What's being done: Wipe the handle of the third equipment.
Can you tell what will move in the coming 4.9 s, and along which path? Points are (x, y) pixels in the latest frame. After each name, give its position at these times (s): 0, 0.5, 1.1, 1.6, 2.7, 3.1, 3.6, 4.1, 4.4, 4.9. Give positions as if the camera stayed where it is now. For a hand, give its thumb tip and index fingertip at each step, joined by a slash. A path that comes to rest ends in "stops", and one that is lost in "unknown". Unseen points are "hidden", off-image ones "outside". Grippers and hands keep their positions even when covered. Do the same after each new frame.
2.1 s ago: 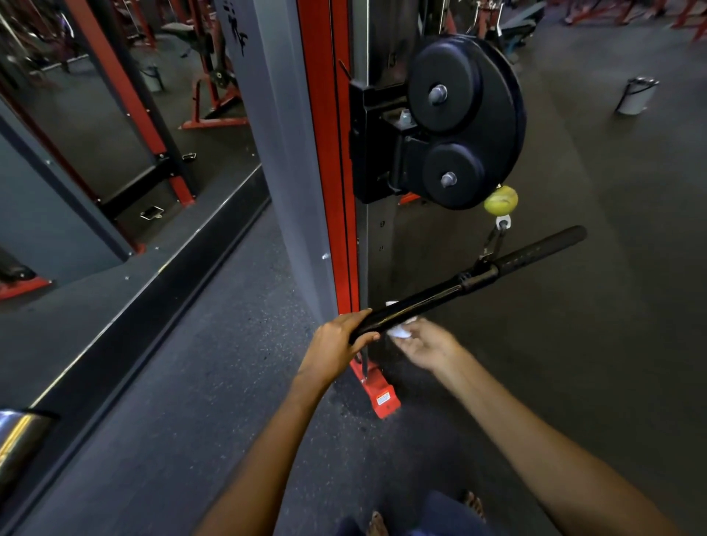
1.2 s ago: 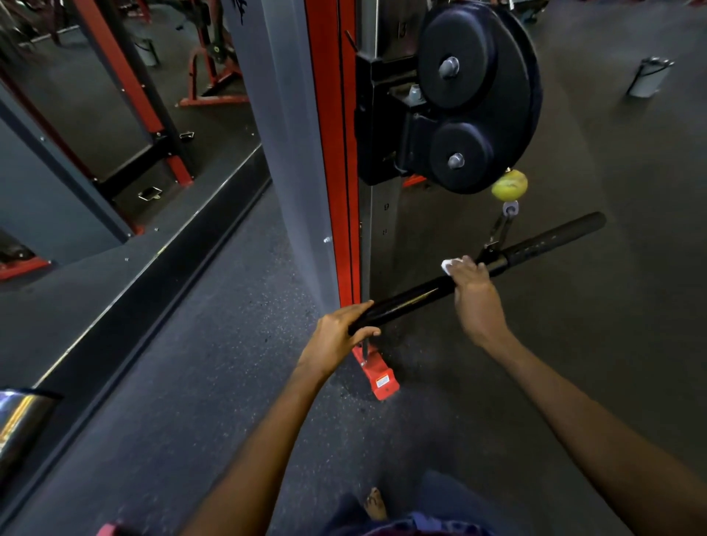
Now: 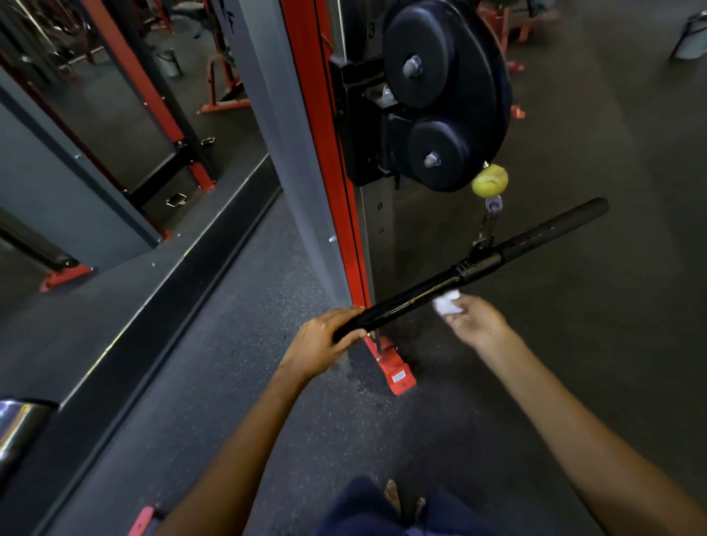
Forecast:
small white wipe: (446, 303) (441, 302) (393, 321) (322, 350) (438, 267) (485, 271) (550, 254) (512, 255) (499, 259) (551, 251)
black straight cable bar: (474, 266) (474, 262) (459, 268) (454, 270) (460, 267) (461, 276) (471, 272) stops
left hand: (367, 330)/(362, 307) (411, 300)/(425, 273) (393, 304)/(410, 281) (386, 300)/(405, 283) (376, 315)/(404, 273) (374, 307)/(405, 273) (436, 287)/(459, 253) (438, 300)/(459, 272) (470, 288)/(488, 259) (474, 292)/(490, 261)
right hand: (436, 305)/(450, 296) (442, 303)/(436, 289) (395, 322)/(388, 307) (325, 343)/(319, 332) (451, 301)/(441, 268) (497, 303)/(486, 270) (564, 286)/(554, 253) (529, 278)/(512, 258) (527, 279)/(502, 260) (568, 267)/(550, 250)

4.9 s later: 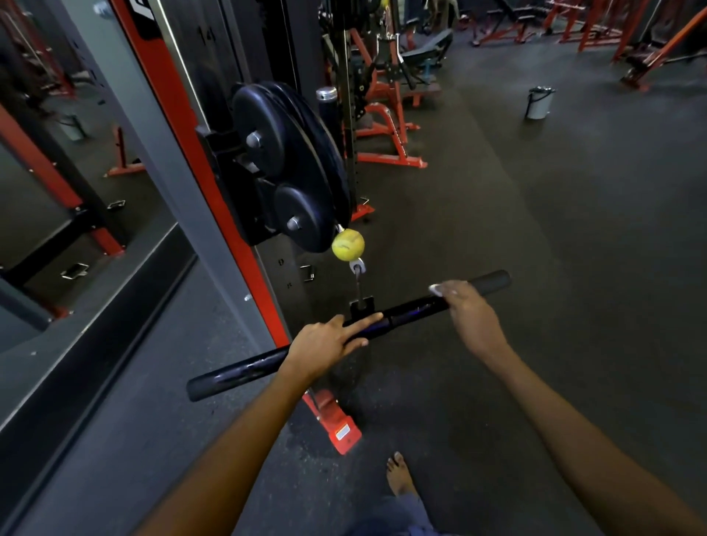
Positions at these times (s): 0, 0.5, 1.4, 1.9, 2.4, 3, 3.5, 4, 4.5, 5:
small white wipe: (436, 290) (467, 277) (475, 269) (480, 274) (490, 285) (498, 269) (491, 288) (452, 294) (433, 314) (392, 317)
right hand: (452, 303)/(436, 288) (483, 311)/(468, 277) (485, 276)/(474, 269) (492, 307)/(483, 272) (490, 277)/(492, 261) (490, 274)/(498, 261) (496, 285)/(489, 276) (449, 307)/(458, 293) (437, 325)/(425, 316) (415, 336)/(397, 309)

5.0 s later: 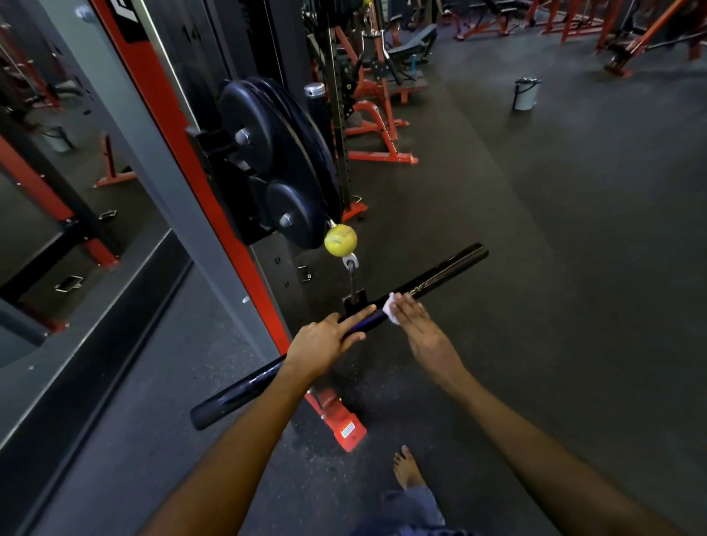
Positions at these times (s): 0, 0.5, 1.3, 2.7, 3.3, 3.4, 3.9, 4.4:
small white wipe: (391, 308) (382, 298) (409, 310) (469, 246) (458, 268) (455, 272) (444, 294) (461, 244)
left hand: (364, 329)/(370, 295) (364, 331)/(368, 297) (365, 335)/(370, 301) (366, 333)/(369, 300) (363, 332)/(372, 300) (361, 332)/(368, 301) (387, 319)/(368, 291) (442, 246)/(413, 231)
right hand: (415, 326)/(395, 299) (405, 325)/(385, 300) (408, 317)/(400, 298) (480, 264)/(471, 242) (390, 288)/(390, 292) (381, 306)/(373, 302) (456, 302)/(439, 293) (475, 246)/(457, 238)

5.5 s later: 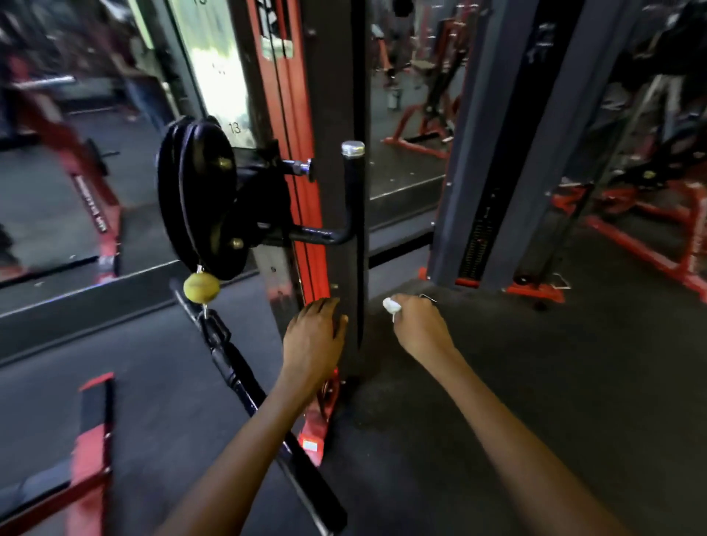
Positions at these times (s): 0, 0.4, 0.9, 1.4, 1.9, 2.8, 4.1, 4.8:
small white wipe: (391, 306) (370, 223) (342, 164) (341, 225) (362, 218) (366, 206) (344, 216) (345, 256)
left hand: (342, 316)/(336, 296) (309, 225)/(292, 202) (273, 128)/(244, 97) (268, 133)/(245, 98) stops
right hand: (403, 308)/(394, 297) (381, 230)/(366, 228) (360, 176)/(342, 170) (358, 231)/(346, 226) (382, 221)/(366, 203) (356, 196)/(349, 204) (368, 228)/(342, 215) (358, 260)/(340, 249)

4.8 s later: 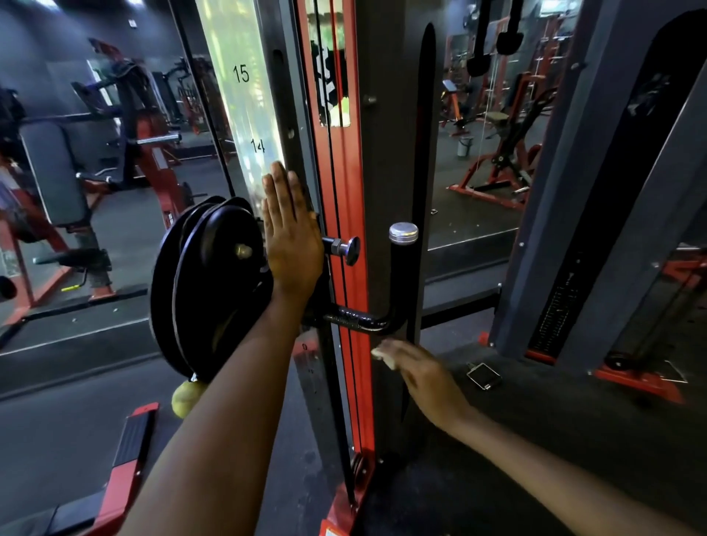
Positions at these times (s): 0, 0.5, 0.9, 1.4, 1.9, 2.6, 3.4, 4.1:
small white wipe: (383, 356) (411, 319) (358, 311) (345, 309) (335, 308) (343, 298) (399, 328) (416, 325)
right hand: (399, 362)/(378, 345) (402, 327)/(411, 305) (372, 332)/(366, 302) (338, 315)/(336, 305) (347, 335)/(331, 322) (371, 285)/(372, 293) (390, 319)/(381, 329) (417, 330)/(417, 303)

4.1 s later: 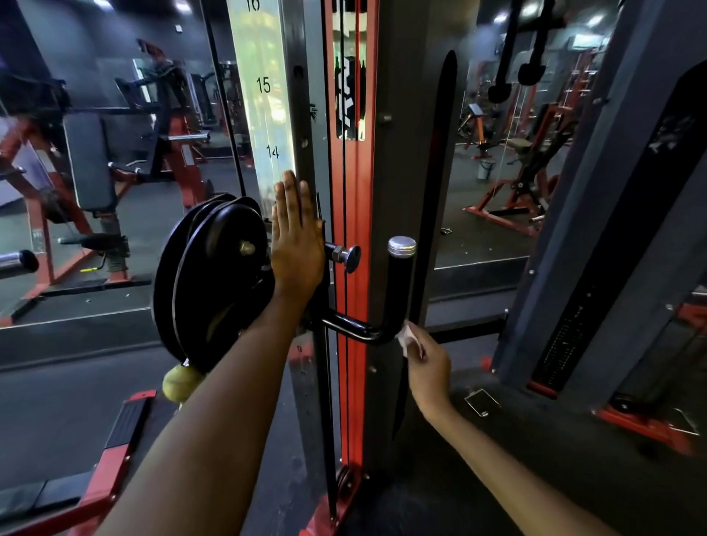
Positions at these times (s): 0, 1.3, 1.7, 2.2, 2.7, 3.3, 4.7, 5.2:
small white wipe: (408, 338) (406, 369) (329, 328) (360, 342) (398, 247) (364, 321) (439, 227) (386, 293)
right hand: (409, 343)/(411, 316) (420, 382)/(401, 366) (354, 336)/(344, 329) (374, 335)/(362, 338) (420, 268)/(405, 239) (380, 350)/(360, 334) (445, 243)/(434, 214) (410, 308)/(390, 292)

